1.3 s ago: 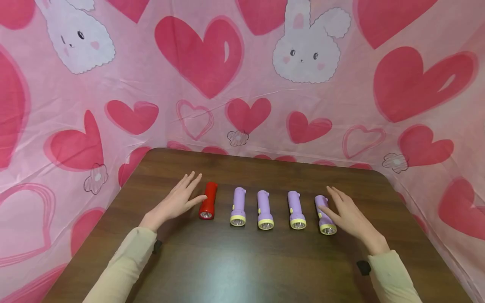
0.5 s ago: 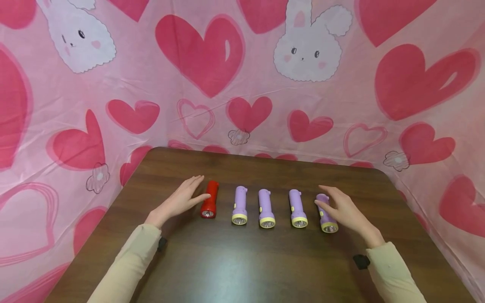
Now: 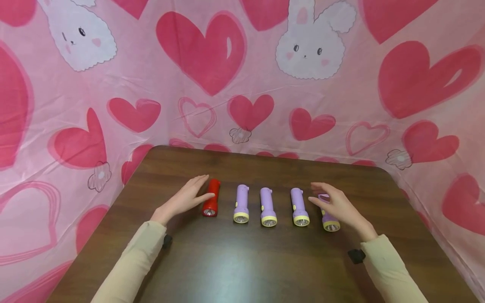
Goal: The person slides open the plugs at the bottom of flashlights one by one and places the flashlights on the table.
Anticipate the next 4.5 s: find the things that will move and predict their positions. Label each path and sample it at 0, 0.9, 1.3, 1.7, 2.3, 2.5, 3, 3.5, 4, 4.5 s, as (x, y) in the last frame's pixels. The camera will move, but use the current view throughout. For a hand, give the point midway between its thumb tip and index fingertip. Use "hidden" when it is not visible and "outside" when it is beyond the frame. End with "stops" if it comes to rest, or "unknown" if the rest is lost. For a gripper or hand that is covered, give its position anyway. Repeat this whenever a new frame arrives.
right hand: (312, 194) (300, 193) (296, 193) (288, 192) (280, 193) (277, 192) (268, 193) (261, 192) (256, 192) (250, 193)

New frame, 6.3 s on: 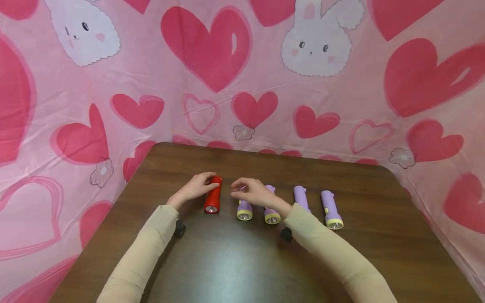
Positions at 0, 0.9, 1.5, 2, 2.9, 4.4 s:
right hand: (232, 193) (221, 195) (217, 198) (216, 202) (212, 206) (210, 201)

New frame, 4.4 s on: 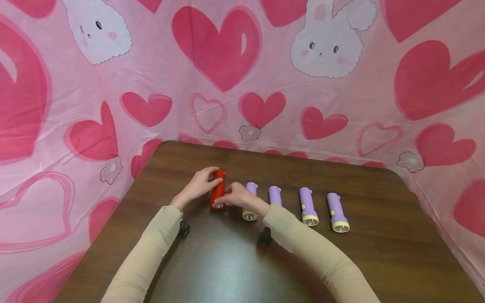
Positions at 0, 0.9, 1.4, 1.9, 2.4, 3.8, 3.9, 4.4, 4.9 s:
red flashlight: (219, 190) (223, 185) (227, 183) (231, 182) (236, 183) (250, 185) stops
left hand: (219, 176) (223, 170) (226, 169) (230, 168) (232, 168) (243, 171) stops
right hand: (217, 201) (224, 194) (229, 193) (233, 188) (237, 190) (252, 193) stops

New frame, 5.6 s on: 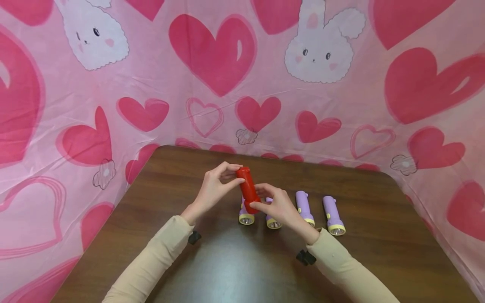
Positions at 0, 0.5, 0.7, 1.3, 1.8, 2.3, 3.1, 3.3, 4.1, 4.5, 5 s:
red flashlight: (249, 189) (250, 191) (250, 190) (251, 190) (251, 190) (250, 190) (249, 190) (247, 190) (240, 190) (236, 191) (231, 191)
left hand: (242, 177) (244, 177) (245, 177) (247, 177) (247, 176) (248, 176) (247, 174) (246, 174) (240, 173) (236, 173) (231, 173)
right hand: (251, 198) (252, 198) (252, 198) (254, 198) (253, 197) (253, 198) (250, 199) (249, 199) (242, 199) (238, 200) (233, 200)

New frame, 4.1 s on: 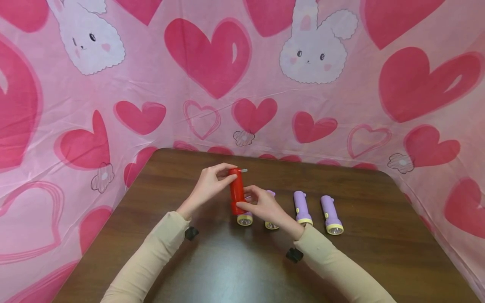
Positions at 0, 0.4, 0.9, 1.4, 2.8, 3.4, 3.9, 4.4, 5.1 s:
red flashlight: (237, 191) (233, 192) (228, 192) (223, 193) (216, 197) stops
left hand: (237, 174) (233, 174) (228, 174) (224, 175) (216, 179) stops
right hand: (239, 200) (235, 201) (230, 201) (224, 202) (215, 205) stops

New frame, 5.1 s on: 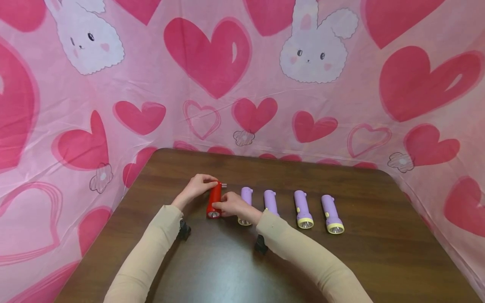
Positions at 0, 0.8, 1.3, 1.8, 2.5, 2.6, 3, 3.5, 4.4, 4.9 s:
right hand: (214, 206) (215, 207) (218, 202) (224, 198) (237, 195) (239, 196) (246, 196) (251, 200) (248, 212) (247, 215)

